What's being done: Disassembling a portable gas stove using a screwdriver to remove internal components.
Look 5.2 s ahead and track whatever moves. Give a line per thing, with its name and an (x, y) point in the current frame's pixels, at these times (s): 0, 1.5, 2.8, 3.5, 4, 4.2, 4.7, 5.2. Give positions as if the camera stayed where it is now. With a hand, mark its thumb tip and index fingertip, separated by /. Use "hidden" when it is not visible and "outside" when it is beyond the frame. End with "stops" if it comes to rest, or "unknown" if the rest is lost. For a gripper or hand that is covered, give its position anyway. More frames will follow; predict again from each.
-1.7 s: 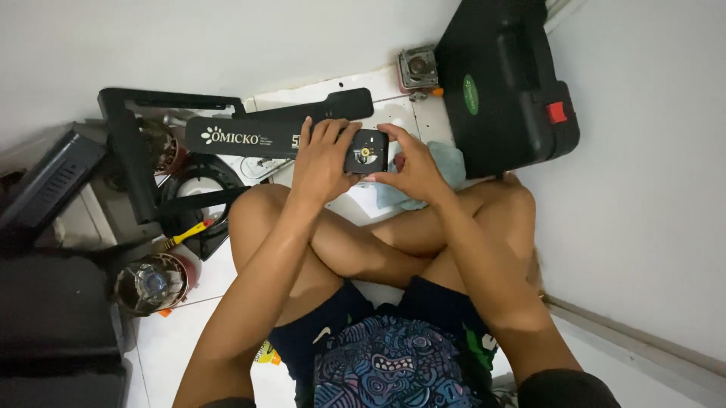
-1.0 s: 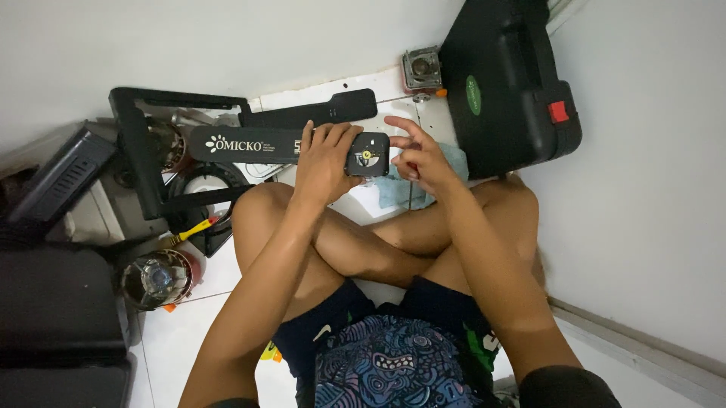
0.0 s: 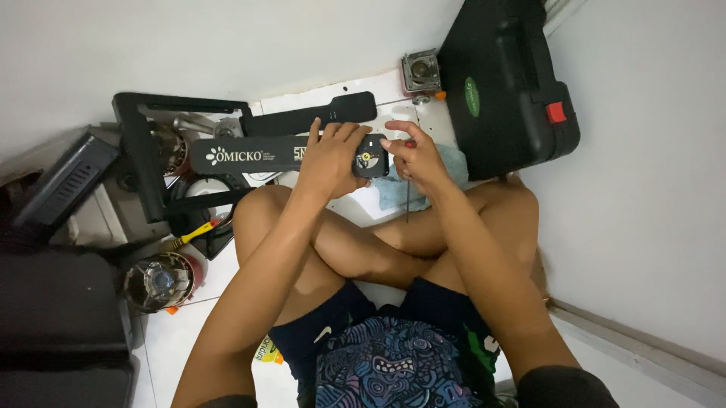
red-handled screwdriver: (408, 179) (407, 185) (440, 210) (408, 199) (409, 191) (411, 191) (410, 196) (411, 200)
left hand: (362, 183)/(367, 132) (373, 161)/(373, 136) (375, 162)/(379, 112) (359, 147)/(365, 86) (370, 140)/(358, 85) (368, 145)/(363, 89) (371, 148)/(366, 95) (372, 151)/(366, 97)
right hand: (385, 145)/(389, 127) (389, 142)/(392, 133) (449, 215)/(445, 217) (414, 217)/(412, 208) (419, 205)/(410, 200) (418, 202)/(410, 199) (419, 209)/(409, 204) (420, 216)/(411, 207)

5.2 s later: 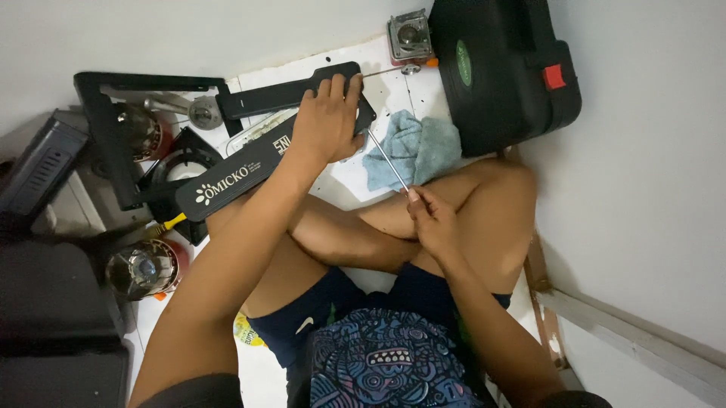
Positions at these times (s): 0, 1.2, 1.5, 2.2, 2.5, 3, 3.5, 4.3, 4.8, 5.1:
black OMICKO stove front panel with valve assembly: (277, 150) (277, 149) (278, 150) (276, 147) (279, 148) (277, 147) (266, 132) (268, 142) stops
red-handled screwdriver: (403, 182) (403, 182) (404, 183) (403, 180) (404, 183) (404, 181) (392, 152) stops
left hand: (360, 131)/(351, 70) (358, 133)/(351, 71) (360, 132)/(351, 71) (360, 131)/(352, 72) (363, 131)/(352, 71) (363, 128)/(352, 68) (346, 113)/(335, 53) (346, 109)/(327, 55) stops
right hand: (412, 200)/(403, 191) (414, 196)/(405, 192) (414, 197)/(405, 192) (420, 188)/(406, 205) (408, 198)/(409, 199) (419, 183)/(408, 206) (405, 146)/(399, 174) (413, 147)/(408, 176) (396, 162)/(409, 158) (406, 162)/(414, 180)

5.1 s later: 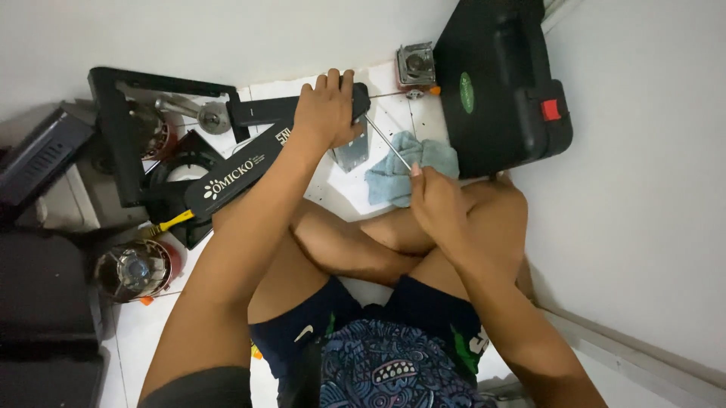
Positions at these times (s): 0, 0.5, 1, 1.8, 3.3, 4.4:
black OMICKO stove front panel with valve assembly: (278, 146) (276, 142) (277, 144) (279, 144) (289, 153) (292, 159)
red-handled screwdriver: (406, 164) (405, 165) (407, 163) (405, 162) (411, 178) (411, 186)
left hand: (357, 122)/(343, 68) (356, 125)/(346, 68) (358, 121)/(345, 68) (361, 124)/(348, 69) (371, 135)/(363, 78) (368, 146)/(369, 90)
right hand: (415, 172)/(421, 189) (404, 177)/(415, 171) (414, 175)/(414, 169) (414, 164)/(408, 189) (411, 193)/(421, 194) (413, 195)/(417, 199)

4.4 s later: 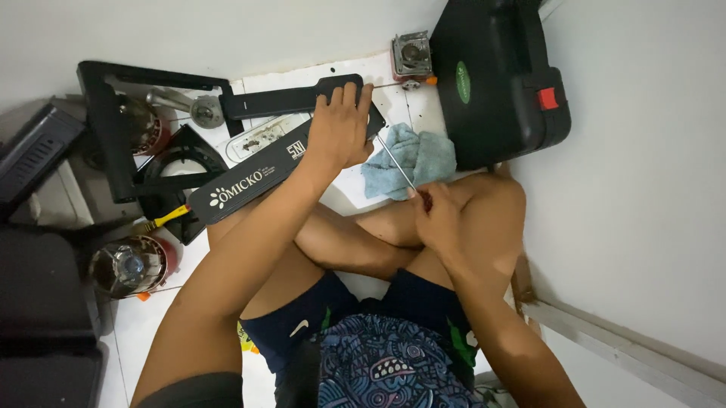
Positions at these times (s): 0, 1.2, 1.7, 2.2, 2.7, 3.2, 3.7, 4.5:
red-handled screwdriver: (410, 184) (415, 184) (400, 130) (406, 132) (408, 131) (405, 119) (428, 132) (425, 133)
left hand: (365, 142)/(367, 85) (368, 143)/(369, 86) (367, 143)/(367, 90) (365, 146)/(368, 89) (367, 140)/(368, 87) (366, 136)/(365, 80) (366, 153)/(369, 96) (373, 145)/(377, 122)
right hand: (412, 193)/(416, 196) (403, 194)/(414, 197) (379, 136)/(373, 146) (383, 133)/(377, 140) (386, 129)/(378, 140) (382, 122)/(380, 129) (401, 139)/(396, 145) (393, 143)/(391, 148)

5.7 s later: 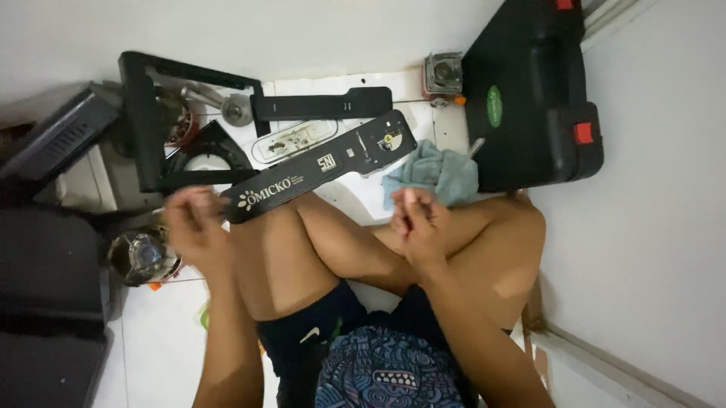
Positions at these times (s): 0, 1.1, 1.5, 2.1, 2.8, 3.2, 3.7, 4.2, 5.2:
black OMICKO stove front panel with valve assembly: (319, 169) (319, 169) (319, 169) (319, 169) (321, 149) (320, 132) (319, 128) stops
red-handled screwdriver: (445, 181) (456, 190) (454, 192) (413, 208) (412, 207) (410, 193) (410, 186) stops
left hand: (198, 196)/(200, 193) (217, 201)/(219, 200) (198, 209)/(201, 206) (357, 170)/(362, 118) (382, 154)/(401, 105) (379, 141)/(399, 89) (381, 135)/(399, 85) stops
right hand: (413, 193)/(397, 194) (428, 194)/(420, 201) (428, 201)/(434, 198) (413, 226)/(415, 212) (416, 229)/(415, 218) (412, 213)/(411, 206) (411, 205)/(410, 200) (416, 200)/(408, 198) (426, 195)/(412, 198)

